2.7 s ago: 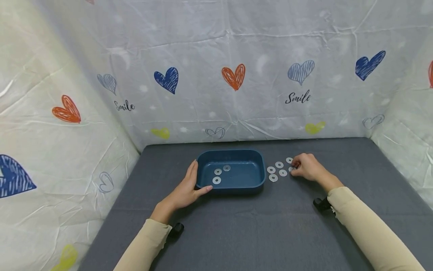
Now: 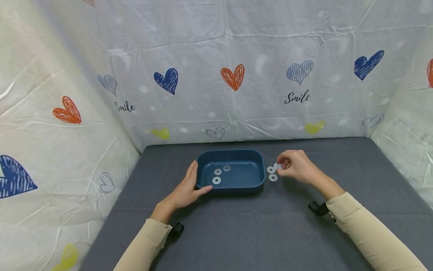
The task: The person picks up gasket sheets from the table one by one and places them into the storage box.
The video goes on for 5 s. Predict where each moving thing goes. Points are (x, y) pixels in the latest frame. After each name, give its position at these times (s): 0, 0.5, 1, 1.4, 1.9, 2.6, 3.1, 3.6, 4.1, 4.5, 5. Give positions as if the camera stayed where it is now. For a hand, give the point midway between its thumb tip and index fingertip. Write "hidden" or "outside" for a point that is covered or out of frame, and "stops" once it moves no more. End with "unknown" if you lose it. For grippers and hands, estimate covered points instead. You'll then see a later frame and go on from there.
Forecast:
silver ring gasket: (277, 166) (265, 167) (254, 168) (242, 168) (232, 169) (228, 174) stops
right hand: (262, 167) (250, 167) (238, 167) (227, 168) (218, 169) (212, 173) (211, 173) (220, 170) (234, 171) (247, 170) (264, 170)

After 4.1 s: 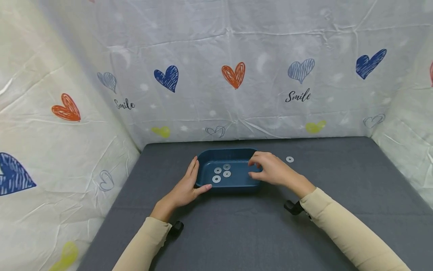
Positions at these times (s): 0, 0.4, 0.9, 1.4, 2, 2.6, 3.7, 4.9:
right hand: (235, 170) (247, 169) (264, 169) (277, 165) (278, 160) stops

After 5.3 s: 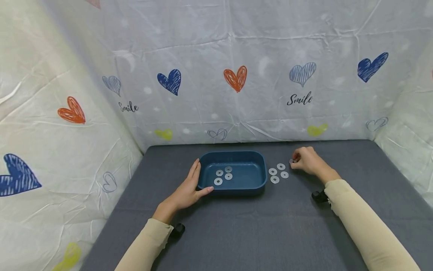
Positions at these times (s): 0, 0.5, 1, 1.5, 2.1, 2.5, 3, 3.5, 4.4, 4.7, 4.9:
silver ring gasket: (293, 162) (294, 162) (294, 163) (287, 163) (278, 164) (271, 166) (262, 168) (248, 170) (231, 181) stops
right hand: (277, 162) (277, 161) (278, 162) (272, 163) (263, 164) (256, 165) (247, 168) (233, 171) (214, 180) stops

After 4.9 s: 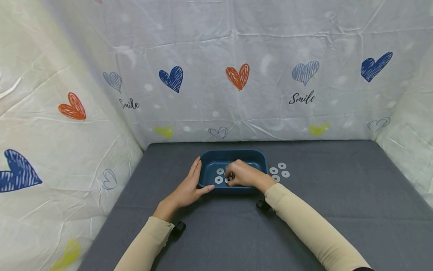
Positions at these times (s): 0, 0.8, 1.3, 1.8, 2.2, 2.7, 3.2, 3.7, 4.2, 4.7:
right hand: (213, 180) (227, 175) (245, 173) (258, 171) (267, 170) (274, 167) (273, 171) (270, 172) stops

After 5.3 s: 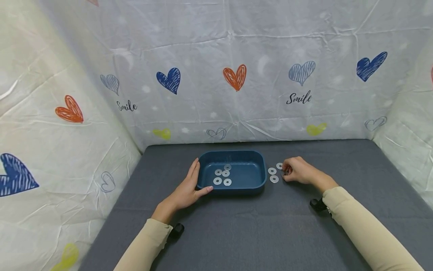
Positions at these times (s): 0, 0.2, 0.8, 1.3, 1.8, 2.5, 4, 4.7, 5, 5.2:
silver ring gasket: (285, 174) (285, 173) (287, 173) (287, 172) (284, 171) (270, 169) (241, 164) (234, 167) stops
right hand: (268, 173) (268, 173) (271, 172) (271, 171) (269, 170) (255, 169) (226, 163) (220, 168) stops

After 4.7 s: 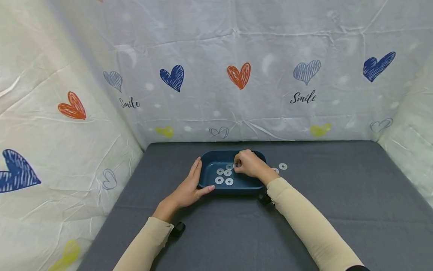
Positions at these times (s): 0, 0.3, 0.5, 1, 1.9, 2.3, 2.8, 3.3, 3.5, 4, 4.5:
right hand: (222, 167) (224, 169) (224, 169) (224, 166) (248, 164) (262, 165) (269, 164) stops

